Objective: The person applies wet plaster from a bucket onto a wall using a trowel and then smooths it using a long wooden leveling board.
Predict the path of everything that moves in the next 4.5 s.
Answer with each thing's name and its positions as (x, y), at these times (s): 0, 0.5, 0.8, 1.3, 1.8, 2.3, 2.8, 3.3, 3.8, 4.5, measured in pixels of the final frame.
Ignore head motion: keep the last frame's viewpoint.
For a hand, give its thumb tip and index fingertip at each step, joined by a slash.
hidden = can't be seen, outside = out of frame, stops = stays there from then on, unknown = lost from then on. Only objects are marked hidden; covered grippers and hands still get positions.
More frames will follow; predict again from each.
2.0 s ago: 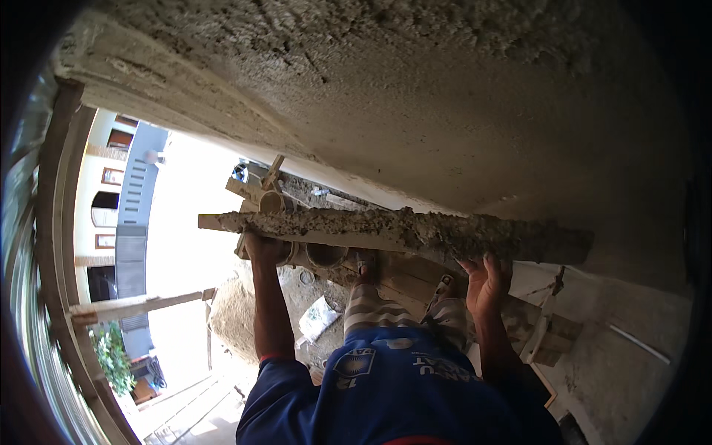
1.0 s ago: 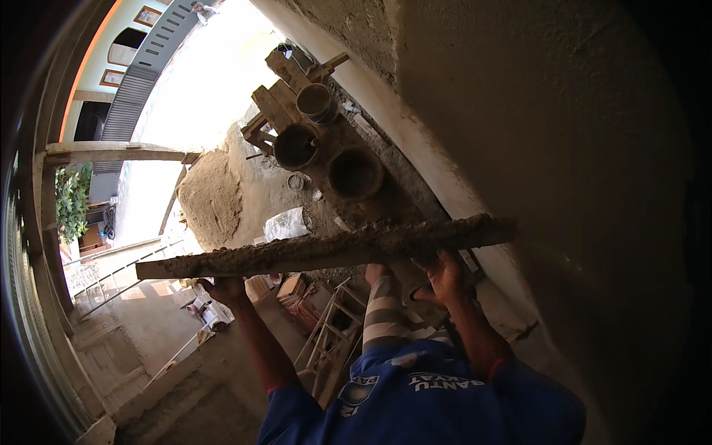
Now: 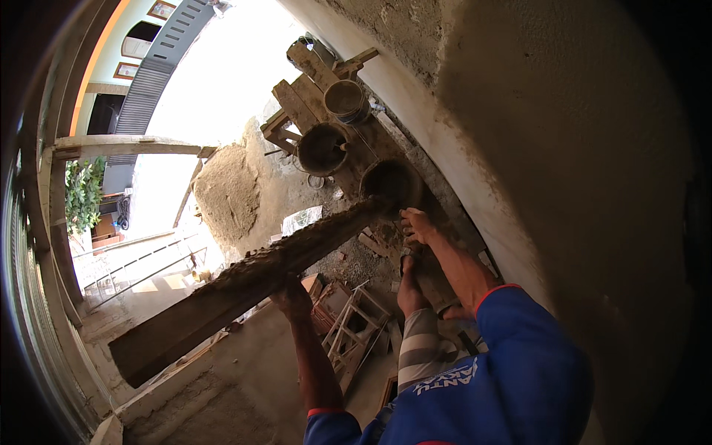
long wooden leveling board: (273, 270) (284, 257) (291, 316) (402, 308) (538, 243) (582, 178) hidden hidden hidden hidden
left hand: (280, 278)/(271, 265) (307, 261)/(302, 253) (227, 367)/(207, 331) (380, 388)/(369, 345) (491, 186)/(488, 160) (495, 55)/(488, 33) unknown
right hand: (403, 211)/(409, 211) (504, 252)/(504, 248) (489, 271)/(488, 266) (530, 319)/(512, 307) (563, 328)/(572, 325) (609, 290)/(611, 283) unknown

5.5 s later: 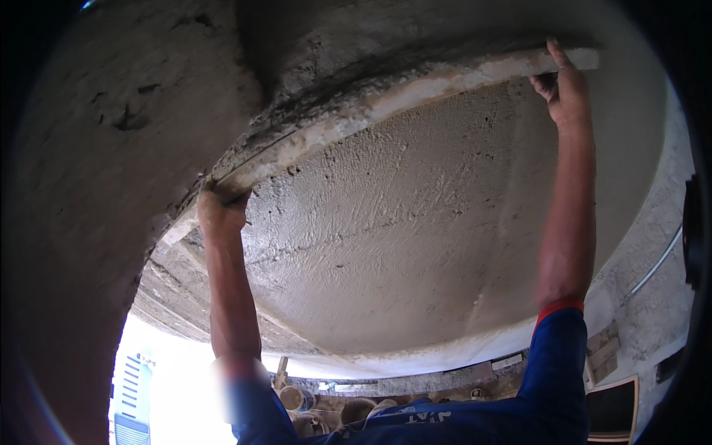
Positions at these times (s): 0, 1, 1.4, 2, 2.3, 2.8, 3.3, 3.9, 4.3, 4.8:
long wooden leveling board: (362, 108) (419, 314) (403, 389) outside outside outside outside outside outside (308, 425)
left hand: (213, 178)/(224, 163) (309, 340)/(314, 332) (319, 420)/(319, 411) outside outside outside outside outside outside (295, 431)/(291, 422)
right hand: (548, 43)/(542, 48) (567, 264)/(558, 262) (509, 332)/(500, 332) (397, 390)/(392, 395) (364, 415)/(361, 423) (366, 413)/(372, 412) (425, 374)/(429, 371) (426, 391)/(427, 387) (419, 400)/(415, 393) (448, 376)/(446, 353)

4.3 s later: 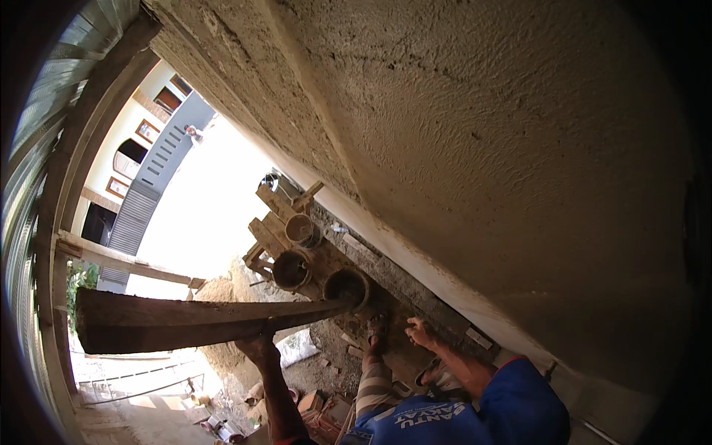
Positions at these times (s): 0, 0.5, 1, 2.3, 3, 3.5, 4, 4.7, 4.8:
long wooden leveling board: (245, 319) (283, 304) (411, 290) (556, 147) hidden (543, 68) hidden (560, 66) (551, 67)
left hand: (263, 321)/(257, 318) (259, 315)/(263, 298) (331, 262)/(339, 244) (320, 58)/(340, 53) outside (264, 27)/(273, 27) outside (280, 26)/(296, 23) (275, 29)/(290, 27)
right hand: (407, 329)/(409, 317) (453, 340)/(474, 319) (538, 368)/(545, 362) (681, 265)/(673, 264) unknown

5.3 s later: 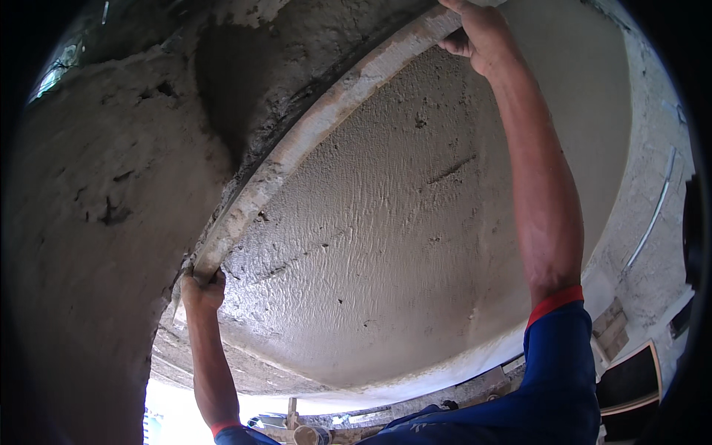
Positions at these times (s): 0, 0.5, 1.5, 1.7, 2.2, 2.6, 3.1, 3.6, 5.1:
long wooden leveling board: (311, 126) (323, 210) (309, 138) (334, 151) (407, 268) (415, 367) outside outside outside
left hand: (190, 264)/(200, 256) (190, 301)/(196, 295) (204, 255)/(216, 245) (219, 250)/(234, 241) (274, 323)/(282, 320) (317, 402)/(319, 395) outside outside outside
right hand: outside/(443, 11) (399, 133)/(410, 144) outside/(460, 0) (488, 11)/(493, 26) (560, 171)/(558, 180) (540, 295)/(535, 294) (494, 368)/(490, 373) (408, 435)/(405, 441) outside

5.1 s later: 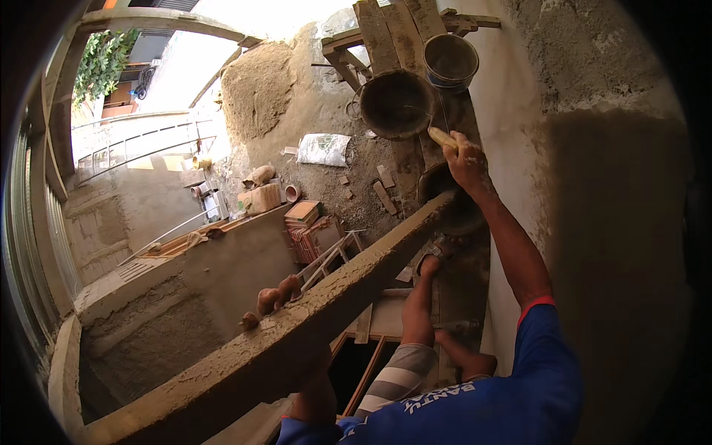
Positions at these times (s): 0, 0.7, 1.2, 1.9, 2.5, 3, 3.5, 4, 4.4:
long wooden leveling board: (328, 306) (315, 338) (327, 404) (331, 403) (314, 434) (292, 322) (329, 383) (341, 386) (325, 389)
wooden-handled trowel: (432, 129) (449, 419) (436, 262) (439, 252) (499, 270) outside (456, 268) (454, 261) (474, 205)
left hand: (293, 317)/(275, 294) (349, 349)/(337, 336) (343, 405)/(315, 382) outside/(232, 401) outside/(313, 394) (260, 351)/(269, 295) (290, 401)/(284, 362) outside/(231, 427) outside
right hand: (445, 144)/(452, 128) (440, 432)/(460, 407) (429, 302)/(443, 282) (435, 290)/(452, 268) (487, 304)/(499, 288) outside (484, 294)/(473, 263) (478, 283)/(476, 254) (471, 233)/(477, 217)

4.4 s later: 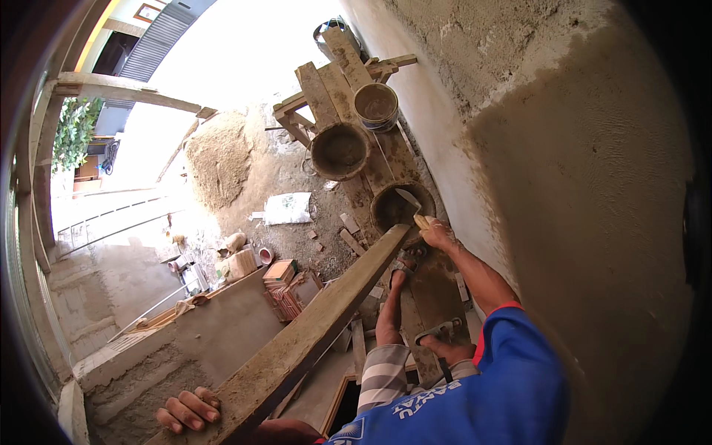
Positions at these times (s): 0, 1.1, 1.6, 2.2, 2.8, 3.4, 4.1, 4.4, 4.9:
long wooden leveling board: (317, 325) (385, 345) (480, 299) (538, 229) (631, 336) (620, 252) hidden hidden hidden
left hand: (175, 442)/(181, 425) (226, 436)/(294, 410) (456, 200)/(472, 190) (490, 65)/(500, 76) (605, 110)/(607, 121) (521, 13)/(534, 25) unknown
right hand: (421, 233)/(424, 220) (490, 333)/(472, 334) (507, 386)/(503, 371) (549, 313)/(546, 305) (605, 429)/(602, 425) (631, 354)/(618, 355) unknown

